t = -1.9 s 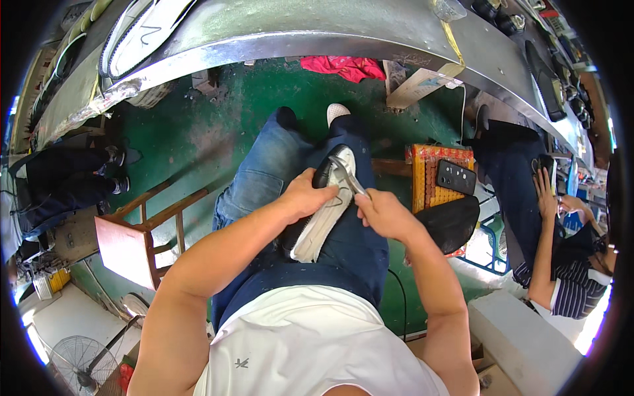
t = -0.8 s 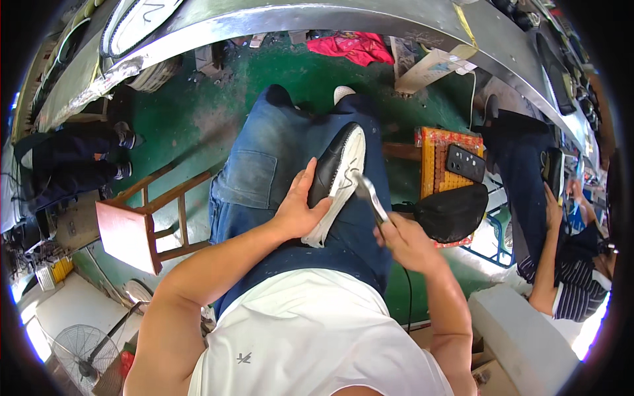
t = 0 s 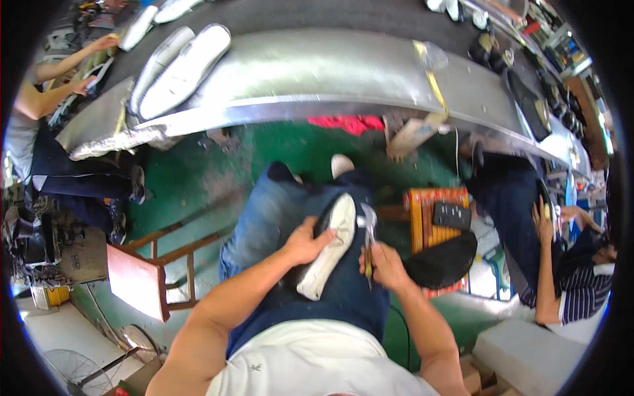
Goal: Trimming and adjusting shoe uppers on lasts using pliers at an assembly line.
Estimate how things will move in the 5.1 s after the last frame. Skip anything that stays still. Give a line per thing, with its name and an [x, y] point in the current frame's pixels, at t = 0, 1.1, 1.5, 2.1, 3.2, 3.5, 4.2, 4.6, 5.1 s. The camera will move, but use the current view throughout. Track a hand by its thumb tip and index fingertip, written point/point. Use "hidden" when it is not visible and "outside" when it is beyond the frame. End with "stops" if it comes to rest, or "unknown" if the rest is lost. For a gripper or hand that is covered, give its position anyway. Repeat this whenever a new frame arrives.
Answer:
metal lasting pliers: [369, 238] [379, 222] [376, 239] [335, 260] [336, 232] [333, 243] [352, 221] [368, 226] [372, 230]
black shoe on last, first: [326, 246] [310, 5] stops
black shoe on last, second: [185, 71] [197, 66] [209, 67] [299, 256] [301, 243] [306, 248] [309, 243] [329, 252] [331, 250]
left hand: [332, 237]/[315, 222] [228, 41]/[217, 31] [238, 69]/[233, 26] [297, 231]/[295, 196] [295, 221]/[302, 190] [301, 226]/[305, 197] [300, 226]/[296, 198] [296, 218]/[301, 223] [309, 176]/[313, 187]
right hand: [375, 245]/[363, 255] [388, 223]/[370, 238] [381, 242]/[365, 251] [335, 286]/[331, 277] [336, 247]/[339, 235] [349, 269]/[349, 256] [332, 254]/[349, 237] [350, 252]/[349, 239] [350, 259]/[356, 255]

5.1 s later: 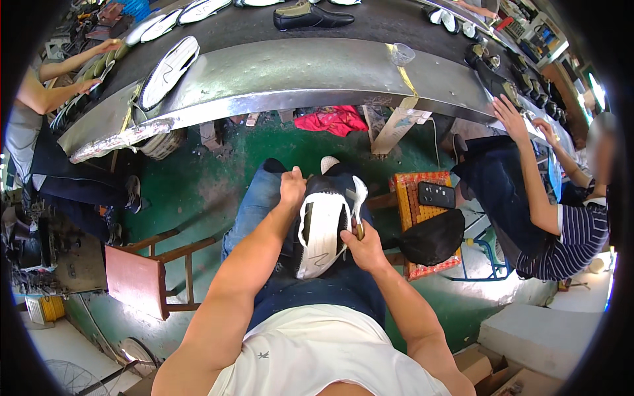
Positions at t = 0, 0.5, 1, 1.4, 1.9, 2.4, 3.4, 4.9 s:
metal lasting pliers: [358, 205] [370, 214] [347, 249] [347, 243] [344, 243] [359, 225] [361, 228] [341, 229]
black shoe on last, second: [322, 228] [334, 229] [335, 228] [337, 227] [332, 221] [333, 223] [331, 221] [325, 224]
left hand: [296, 165]/[300, 177] [317, 226]/[322, 222] [325, 258]/[308, 221] [326, 260]/[309, 219] [311, 216]/[310, 210] [325, 232]/[332, 208] [314, 257]/[312, 213] [320, 216]/[317, 202]
right hand: [341, 233]/[346, 231] [354, 238]/[359, 230] [370, 258]/[364, 239] [370, 254]/[364, 235] [354, 259]/[356, 243] [368, 243]/[371, 238] [362, 245]/[366, 250] [349, 244]/[354, 237]

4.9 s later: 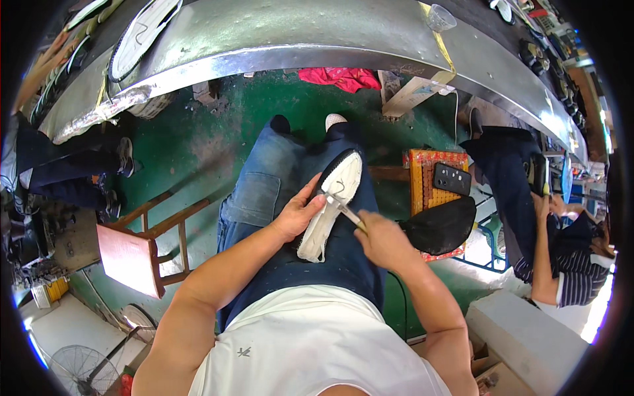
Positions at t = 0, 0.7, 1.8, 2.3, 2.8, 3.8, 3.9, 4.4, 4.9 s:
metal lasting pliers: [348, 213] [370, 200] [338, 249] [348, 233] [362, 214] [366, 200] [364, 205] [354, 222] [333, 211]
black shoe on last, second: [330, 204] [335, 207] [332, 210] [340, 207] [301, 5] outside stops
black shoe on last, third: [145, 36] [145, 36] [145, 36] [145, 36] [145, 36] [166, 19] outside [295, 213] [300, 212]
left hand: [325, 196]/[322, 176] [330, 205]/[344, 183] [331, 211]/[324, 184] [327, 237]/[314, 196] [282, 13]/[283, 4] [186, 13]/outside [182, 22]/outside [297, 189]/[289, 151] [291, 180]/[293, 150]
right hand: [355, 232]/[361, 223] [367, 216]/[363, 228] [350, 266]/[359, 260] [358, 244]/[360, 241] [370, 223]/[360, 234] [376, 206]/[361, 220] [373, 212]/[359, 224] [350, 252]/[348, 240] [338, 235]/[328, 233]

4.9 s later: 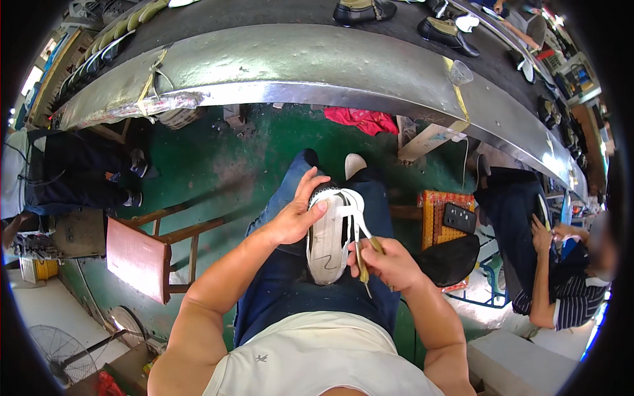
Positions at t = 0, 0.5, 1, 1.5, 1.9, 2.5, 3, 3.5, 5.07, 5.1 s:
metal lasting pliers: [360, 234] [360, 227] [352, 225] [352, 205] [364, 224] [378, 253] [357, 250] [365, 228] [399, 234] [401, 235]
black shoe on last, third: [328, 235] [330, 233] [329, 233] [330, 234] [338, 231] [355, 231] [350, 230] [352, 228] [358, 213] [359, 211]
left hand: [325, 204]/[326, 179] [330, 201]/[330, 176] [326, 205]/[331, 183] [327, 203]/[331, 179] [318, 235]/[313, 211] [337, 256]/[334, 216] [325, 214]/[335, 215] [337, 224]/[337, 206] [332, 246]/[336, 195] [335, 238]/[338, 186]
right hand: [363, 255]/[353, 253] [364, 243]/[356, 245] [355, 243]/[360, 234] [357, 231]/[361, 230] [346, 240]/[359, 232] [386, 273]/[388, 250] [361, 269]/[368, 260] [370, 244]/[378, 237] [394, 249]/[387, 254] [397, 249]/[389, 252]

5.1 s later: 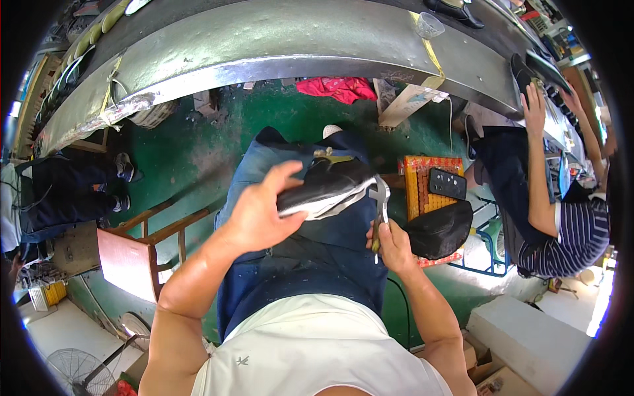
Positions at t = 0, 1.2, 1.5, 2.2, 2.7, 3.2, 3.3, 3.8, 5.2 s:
metal lasting pliers: [382, 209] [341, 215] [363, 216] [347, 231] [353, 237] [344, 226] [344, 233] [479, 87] [477, 64]
black shoe on last, third: [327, 188] [326, 208] [328, 209] [326, 210] [332, 211] [329, 210] [331, 208] [315, 146] outside
left hand: [302, 220]/[298, 164] [325, 189]/[316, 179] [333, 191]/[323, 180] [337, 195]/[324, 185] [326, 231]/[309, 194] [323, 250]/[302, 204] [324, 248]/[303, 201] [289, 172]/[301, 140] outside
right hand: [378, 225]/[371, 228] [339, 236]/[339, 236] [366, 231]/[361, 235] [360, 245]/[368, 238] [369, 247]/[374, 260] [353, 243]/[363, 244] [350, 252]/[360, 251] [476, 108]/[481, 103] [477, 75]/[488, 73]

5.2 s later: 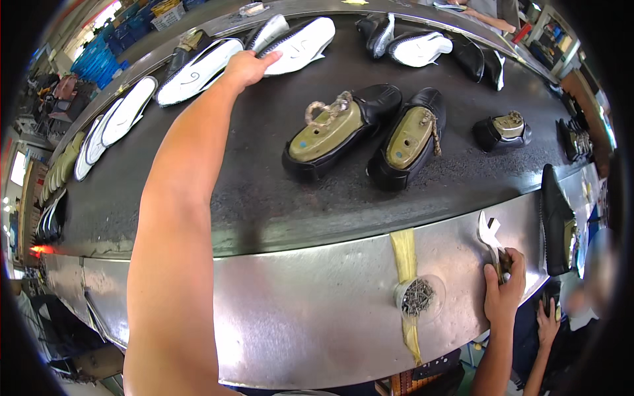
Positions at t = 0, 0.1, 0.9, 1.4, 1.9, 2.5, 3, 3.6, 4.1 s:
metal lasting pliers: [493, 243] [495, 243] [472, 285] stops
black shoe on last, third: [340, 129] [340, 129] [340, 129] [340, 129] [356, 116] [165, 380] [177, 384] [178, 387] [366, 155]
black shoe with white insole marked S: [295, 48] [292, 59] [127, 325] [125, 338] [116, 329] [116, 329] [116, 329] [116, 329] [124, 315]
black shoe with white insole: [267, 34] [263, 43] [89, 324] [80, 336] stops
left hand: [280, 55]/[252, 61] [272, 71]/[245, 76] [123, 367]/[110, 349] [132, 309]/[114, 271] [167, 364]/[141, 330] [161, 394]/[182, 363] outside/[199, 370] outside/[197, 370] [115, 292]/[93, 259]
right hand: [490, 268]/[507, 252] [490, 267]/[507, 251] [427, 251]/[455, 220] [348, 252]/[368, 220] [318, 117]/[370, 117] outside outside outside [370, 187]/[400, 144]

